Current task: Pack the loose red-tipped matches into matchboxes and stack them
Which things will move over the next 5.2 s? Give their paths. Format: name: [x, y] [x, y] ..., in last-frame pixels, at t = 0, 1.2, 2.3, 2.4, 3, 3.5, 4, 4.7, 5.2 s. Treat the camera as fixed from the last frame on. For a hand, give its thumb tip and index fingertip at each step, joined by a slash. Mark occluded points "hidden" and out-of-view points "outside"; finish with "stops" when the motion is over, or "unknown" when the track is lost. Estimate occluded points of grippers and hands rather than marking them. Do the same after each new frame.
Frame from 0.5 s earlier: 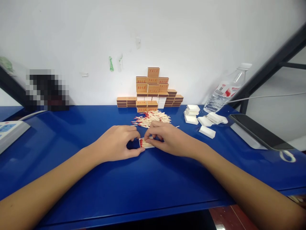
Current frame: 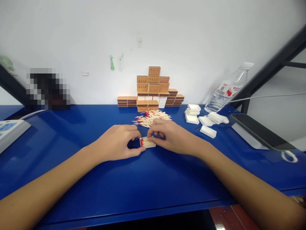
white matchbox tray: [148, 142] [146, 139] [147, 135] [148, 139] stops
red-tipped match: hidden hidden [176, 126] [176, 126] [152, 129] [148, 138] hidden hidden hidden
right hand: [149, 139]/[149, 140] [169, 138]/[170, 139] [169, 115]/[168, 118] [176, 117]/[176, 118] [155, 129]/[156, 131] [152, 137]/[152, 140] [168, 122]/[170, 125] [167, 128]/[170, 130] [168, 129]/[168, 130]

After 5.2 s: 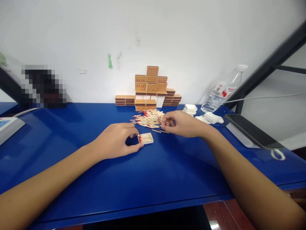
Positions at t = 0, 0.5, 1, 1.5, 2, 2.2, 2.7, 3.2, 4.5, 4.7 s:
red-tipped match: [165, 132] [165, 132] [165, 132] [165, 132] [165, 132] [165, 132] [165, 132] [163, 131] [148, 138] hidden
right hand: [166, 128]/[166, 129] [167, 125]/[164, 124] [161, 124]/[160, 123] [157, 123]/[159, 125] [159, 119]/[161, 121] [161, 118]/[159, 117] [160, 124]/[162, 124] [164, 133]/[168, 133] [153, 130]/[155, 133] [156, 132]/[159, 134]

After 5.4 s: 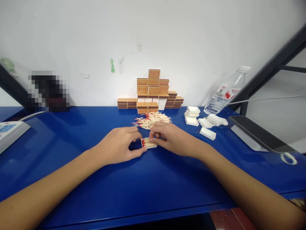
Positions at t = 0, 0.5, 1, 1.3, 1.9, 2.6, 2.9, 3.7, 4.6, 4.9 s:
small bunch of red-tipped matches: hidden hidden [156, 130] [159, 131] [150, 139] [150, 140] [150, 134] [149, 140] stops
right hand: [151, 140]/[153, 143] [162, 129]/[162, 130] [159, 131]/[162, 133] [161, 131]/[164, 134] [153, 141]/[156, 143] [152, 139]/[156, 143] [157, 131]/[160, 136] [150, 139]/[154, 142] [149, 139]/[154, 143] [150, 144]/[154, 145]

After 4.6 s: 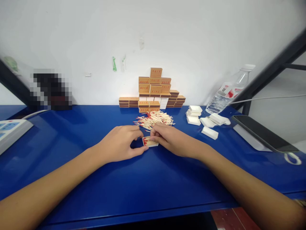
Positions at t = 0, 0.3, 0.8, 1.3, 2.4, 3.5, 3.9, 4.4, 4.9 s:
white matchbox tray: [150, 142] [149, 142] [150, 142] [150, 142] [150, 138] [147, 131] [144, 121] [146, 125] [146, 125]
brown matchbox sleeve: [175, 91] [175, 91] [175, 91] [175, 91] [175, 91] [182, 81] [159, 114] [159, 117] [160, 119]
left hand: [147, 147]/[140, 143] [146, 147]/[140, 143] [147, 147]/[141, 143] [147, 147]/[141, 143] [146, 144]/[142, 140] [143, 135]/[138, 132] [141, 129]/[137, 124] [142, 132]/[140, 124] [143, 132]/[140, 124]
right hand: [151, 137]/[156, 141] [151, 142]/[156, 144] [154, 139]/[156, 140] [152, 139]/[156, 143] [193, 118]/[197, 117] [181, 83]/[186, 87] [159, 113]/[166, 120] [160, 112]/[165, 120] [160, 114]/[166, 123]

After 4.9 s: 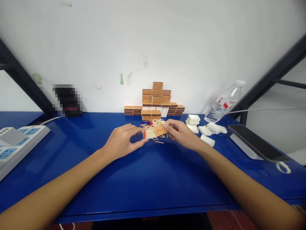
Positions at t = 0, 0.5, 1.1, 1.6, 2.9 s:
white matchbox tray: [149, 133] [149, 133] [149, 130] [146, 127] hidden
brown matchbox sleeve: [161, 130] [159, 130] [159, 127] [155, 126] [131, 106]
left hand: [146, 140]/[144, 132] [146, 139]/[144, 132] [147, 138]/[144, 130] [145, 135]/[144, 123] [131, 112]/[130, 106]
right hand: [161, 124]/[167, 132] [161, 126]/[166, 132] [161, 126]/[163, 125] [156, 133]/[153, 115] [163, 125]/[159, 118]

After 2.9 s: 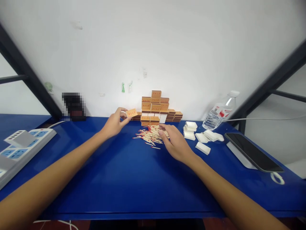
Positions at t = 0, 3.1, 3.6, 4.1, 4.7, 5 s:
brown matchbox sleeve: [131, 113] [138, 111] stops
white matchbox tray: [203, 148] [203, 148] [203, 148] [203, 148] [158, 158] [150, 155]
left hand: [131, 119]/[130, 113] [140, 135]/[142, 136] [139, 134]/[141, 135] [139, 133]/[142, 131] [149, 162]/[148, 148] [147, 161]/[146, 154]

